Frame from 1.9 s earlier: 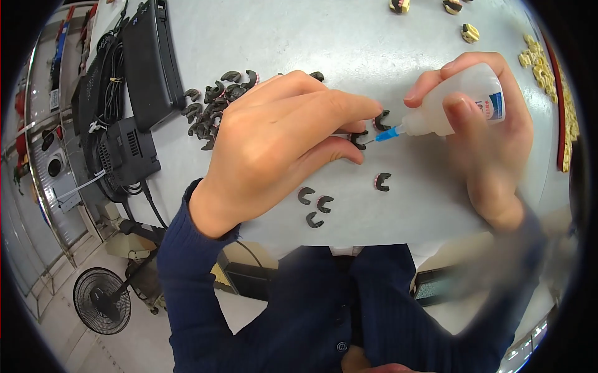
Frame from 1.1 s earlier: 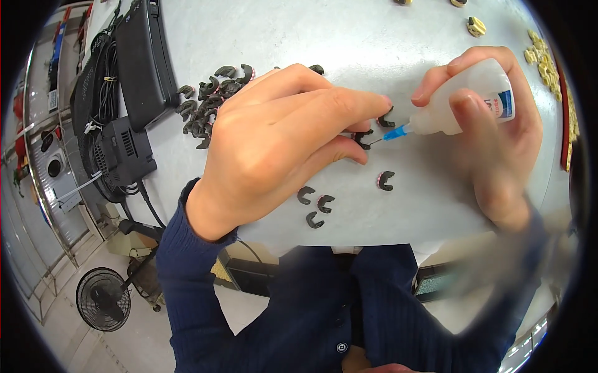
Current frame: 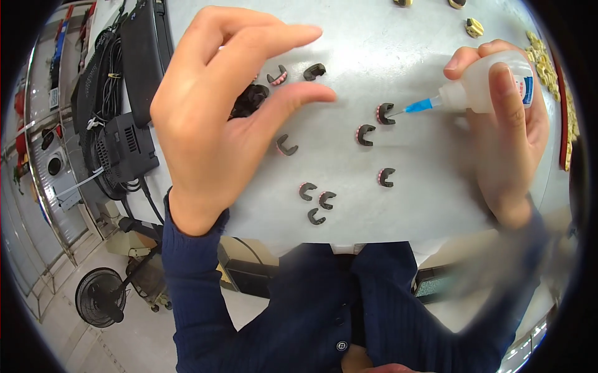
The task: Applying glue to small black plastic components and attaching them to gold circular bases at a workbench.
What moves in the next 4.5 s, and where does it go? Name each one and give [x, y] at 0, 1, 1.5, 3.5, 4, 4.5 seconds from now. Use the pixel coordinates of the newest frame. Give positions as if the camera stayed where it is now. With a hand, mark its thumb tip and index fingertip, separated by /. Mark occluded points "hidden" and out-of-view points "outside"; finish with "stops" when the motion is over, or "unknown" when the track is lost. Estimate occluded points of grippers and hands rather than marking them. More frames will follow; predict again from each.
clear glue bottle with blue nozzle: [486, 87] [487, 55] [497, 52] [470, 56] [471, 52] [503, 56]
black C-shaped plastic piece: [314, 71] [314, 71] [314, 71] hidden hidden [367, 78]
left hand: [304, 89]/[297, 26] [340, 83]/[331, 72] [363, 91]/[360, 55] unknown
right hand: [516, 76]/[476, 44] [501, 35]/[477, 20] [513, 35]/[488, 18] [476, 32]/[458, 21] [481, 32]/[461, 18] [525, 41]/[493, 16]

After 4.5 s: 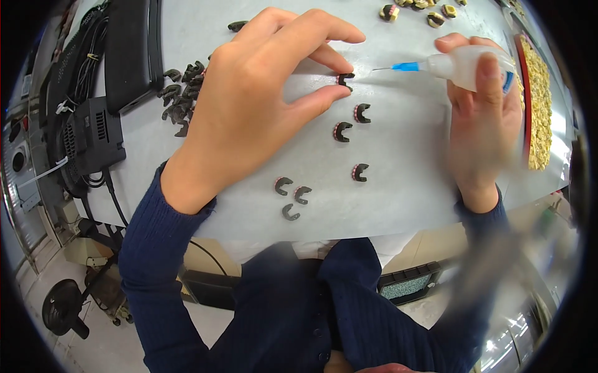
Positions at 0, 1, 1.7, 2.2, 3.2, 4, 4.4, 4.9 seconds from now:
clear glue bottle with blue nozzle: [469, 68] [494, 83] stops
black C-shaped plastic piece: [344, 81] [331, 64] [352, 105] [366, 125] hidden [382, 133] hidden hidden
pale gold round base: hidden hidden [512, 144] [437, 147] [394, 156] [435, 130] [410, 160] [394, 189]
left hand: [330, 87]/[354, 42] [315, 78]/outside [326, 115]/[339, 47] [340, 132]/[353, 74] [359, 161]/[389, 112] [343, 148]/[381, 144] [372, 162]/[418, 140] [359, 169]/[406, 171]
right hand: [491, 55]/[464, 35] [495, 90]/[499, 71] [514, 153]/[517, 135] [425, 153]/[430, 127] [401, 166]/[371, 107] [436, 135]/[416, 108] [412, 159]/[404, 93] [394, 182]/[416, 135]

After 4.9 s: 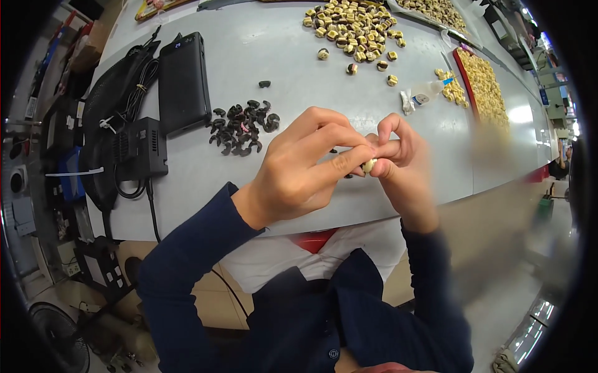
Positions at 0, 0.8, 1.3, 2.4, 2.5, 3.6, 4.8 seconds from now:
black C-shaped plastic piece: hidden [327, 145] [335, 141] [362, 165] [362, 166] hidden [354, 78]
pale gold round base: [369, 165] [369, 80] stops
pale gold round base: hidden hidden [446, 92] [368, 167] [369, 168] [369, 192] [354, 78]
left hand: [346, 163]/[371, 149] [325, 154]/[335, 124] [328, 149]/[339, 112] [356, 175]/[366, 147] [357, 175]/[365, 147] [350, 182]/[376, 171] [335, 139]/[350, 111]
right hand: [368, 162]/[377, 137] [439, 128]/[447, 121] [439, 91]/[442, 85] [371, 170]/[363, 146] [369, 172]/[360, 146] [364, 188]/[375, 147] [441, 87]/[446, 83]

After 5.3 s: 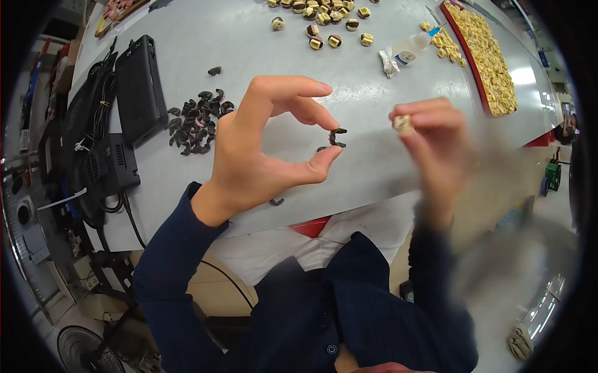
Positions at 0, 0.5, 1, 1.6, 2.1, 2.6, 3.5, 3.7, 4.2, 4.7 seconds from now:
black C-shaped plastic piece: [336, 138] [339, 135] [344, 133] [375, 110] hidden hidden [330, 51] stops
black C-shaped plastic piece: [321, 149] [321, 149] [321, 149] [321, 149] hidden hidden [324, 150] [330, 145] [340, 145] [334, 154]
pale gold round base: [402, 123] [361, 132] [359, 133] [380, 116] [362, 136] [351, 104] [330, 51] stops
pale gold round base: hidden hidden hidden hidden hidden hidden hidden [448, 55] [358, 145] [345, 154]
left hand: [325, 148]/[326, 89] [328, 156]/[311, 71] [332, 151]/[309, 87] [320, 126]/[324, 91] [334, 146]/[352, 122] [322, 157]/[340, 143] [318, 159]/[318, 143] [321, 153]/[323, 134] [331, 161]/[320, 121] [334, 162]/[324, 137]
right hand: [401, 129]/[415, 112] [353, 140]/[366, 121] [355, 146]/[364, 122] [373, 124]/[360, 90] [360, 134]/[350, 102] [335, 159]/[338, 89] [440, 54]/[449, 53] [447, 58]/[451, 55] [354, 158]/[367, 138] [345, 155]/[339, 125]

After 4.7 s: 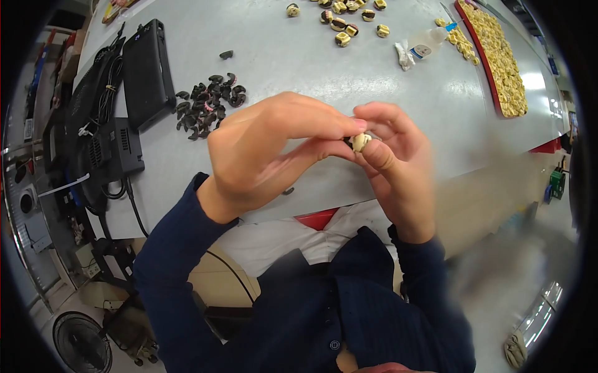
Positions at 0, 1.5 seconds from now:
black C-shaped plastic piece: [349, 142] [427, 96]
pale gold round base: [361, 142] [431, 89]
left hand: [349, 150]/[341, 122] [292, 115]/[298, 99]
right hand: [360, 144]/[354, 112] [443, 91]/[414, 73]

